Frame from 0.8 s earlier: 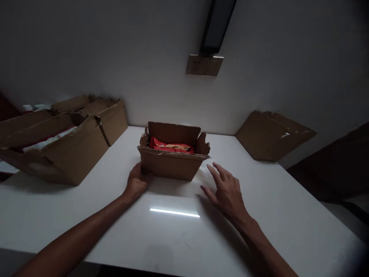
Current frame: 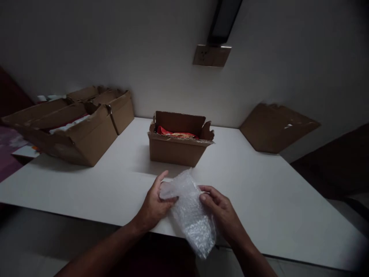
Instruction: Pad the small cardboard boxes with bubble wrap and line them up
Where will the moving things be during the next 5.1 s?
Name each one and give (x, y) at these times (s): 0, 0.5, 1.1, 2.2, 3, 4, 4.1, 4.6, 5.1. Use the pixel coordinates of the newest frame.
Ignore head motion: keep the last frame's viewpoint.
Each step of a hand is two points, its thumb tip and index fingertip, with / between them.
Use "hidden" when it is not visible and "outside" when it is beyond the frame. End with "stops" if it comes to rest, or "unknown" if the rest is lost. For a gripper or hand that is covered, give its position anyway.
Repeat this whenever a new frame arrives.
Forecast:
bubble wrap sheet: (190, 211) (169, 201) (164, 196) (166, 200) (164, 201) (207, 121) (194, 123) (176, 145) (172, 146)
left hand: (177, 193)/(168, 171) (155, 185)/(162, 177) (153, 223)/(165, 196) (155, 204)/(161, 194) (159, 203)/(153, 181) (153, 148)/(165, 144) (154, 148)/(165, 145) (154, 145)/(164, 139) (156, 143)/(163, 141)
right hand: (201, 193)/(195, 190) (188, 225)/(181, 200) (178, 216)/(166, 214) (173, 205)/(169, 201) (172, 204)/(168, 199) (209, 119)/(206, 120) (196, 121)/(193, 123) (183, 140)/(184, 145) (178, 144)/(182, 146)

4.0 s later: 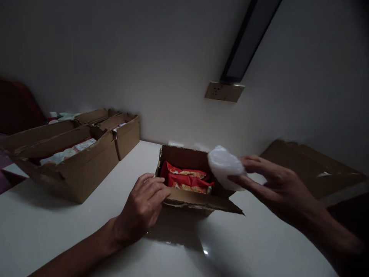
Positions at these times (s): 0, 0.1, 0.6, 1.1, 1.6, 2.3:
bubble wrap sheet: (226, 168) (208, 166) (182, 186) (179, 188) hidden hidden
left hand: (157, 198)/(173, 195) (158, 197)/(173, 196) (158, 194)/(171, 187) (160, 190)/(170, 191) (162, 182)/(169, 179) (167, 183)/(163, 170)
right hand: (233, 172)/(227, 170) (213, 169)/(208, 168) (193, 183)/(194, 190) (187, 189)/(192, 194) (196, 184)/(198, 193) (211, 197)/(208, 189)

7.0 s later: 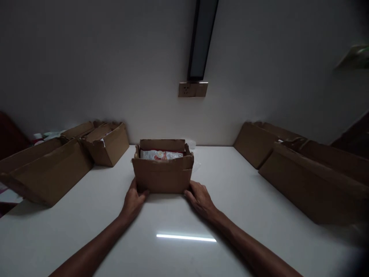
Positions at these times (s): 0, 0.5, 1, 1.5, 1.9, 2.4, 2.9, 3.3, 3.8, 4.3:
bubble wrap sheet: (182, 172) (189, 189) (199, 212) (190, 252) (200, 250) (199, 257) (191, 262) outside outside (206, 189)
left hand: (148, 190)/(142, 178) (147, 187)/(143, 177) (142, 189)/(138, 176) (179, 273)/(189, 244) (180, 248)/(184, 227) (183, 270)/(189, 246) (179, 266)/(185, 243) (177, 261)/(182, 239) (176, 273)/(189, 241) (148, 166)/(154, 161)
right hand: (190, 192)/(184, 182) (194, 168)/(192, 170) (213, 232)/(208, 234) outside/(196, 271) (214, 266)/(211, 243) (206, 270)/(196, 266) (203, 270)/(194, 263) (206, 267)/(201, 250) (199, 275)/(195, 250) (224, 193)/(223, 188)

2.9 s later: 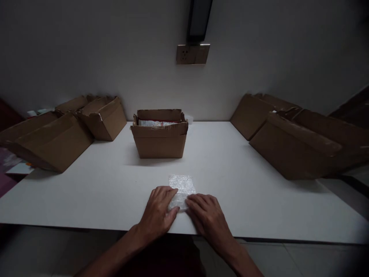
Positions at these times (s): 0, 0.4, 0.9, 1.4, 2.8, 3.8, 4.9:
cardboard box with white snack packets: (160, 135) (160, 135) (160, 135) (163, 132) (161, 126) (155, 129) (237, 124)
bubble wrap sheet: (182, 192) (181, 202) (180, 205) (195, 139) hidden hidden hidden
left hand: (174, 205)/(180, 191) (173, 203)/(177, 190) (172, 210)/(183, 191) (146, 133)/(152, 128) (145, 131)/(147, 121) (137, 134)/(135, 130) (222, 142)/(219, 131)
right hand: (193, 207)/(186, 203) (195, 205)/(192, 196) (189, 211)/(188, 197) (214, 149)/(214, 147) (164, 123)/(163, 127) (179, 134)/(179, 129) (235, 149)/(246, 141)

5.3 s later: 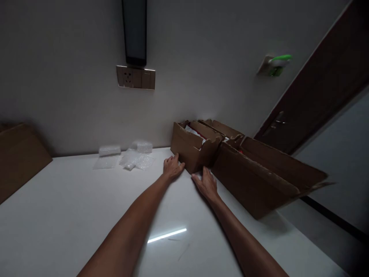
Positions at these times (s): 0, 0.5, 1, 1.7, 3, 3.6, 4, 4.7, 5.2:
cardboard box with white and purple packs: (20, 160) (20, 160) (15, 152) (73, 227) (85, 193) (19, 220) stops
bubble wrap sheet: (137, 160) (137, 160) (137, 160) hidden hidden outside outside outside outside
left hand: (183, 163)/(179, 154) (184, 215)/(181, 196) outside unknown
right hand: (194, 174)/(202, 166) (191, 172)/(191, 178) (150, 215)/(152, 198) (145, 226)/(149, 206) (144, 172)/(143, 172) outside unknown

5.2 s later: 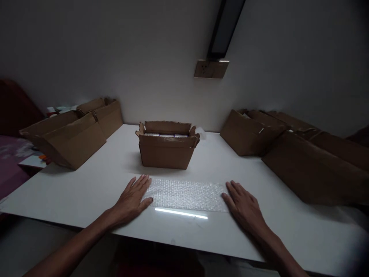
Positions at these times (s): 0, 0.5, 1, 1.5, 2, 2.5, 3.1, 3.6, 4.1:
bubble wrap sheet: (186, 195) (184, 194) (183, 194) (162, 188) (167, 194) (176, 190) (173, 197) (174, 168) (167, 137)
left hand: (149, 198)/(151, 181) (148, 205)/(154, 189) (153, 212)/(158, 198) (156, 178)/(156, 171) (158, 190)/(164, 185) (159, 188)/(161, 186) (153, 191)/(148, 173) (152, 180)/(162, 175) (157, 134)/(149, 136)
right hand: (224, 195)/(225, 184) (220, 202)/(216, 191) (224, 193)/(225, 195) (170, 186)/(171, 170) (171, 185)/(166, 181) (188, 189)/(188, 178) (190, 190)/(193, 177) (192, 177)/(183, 169) (179, 138)/(182, 141)

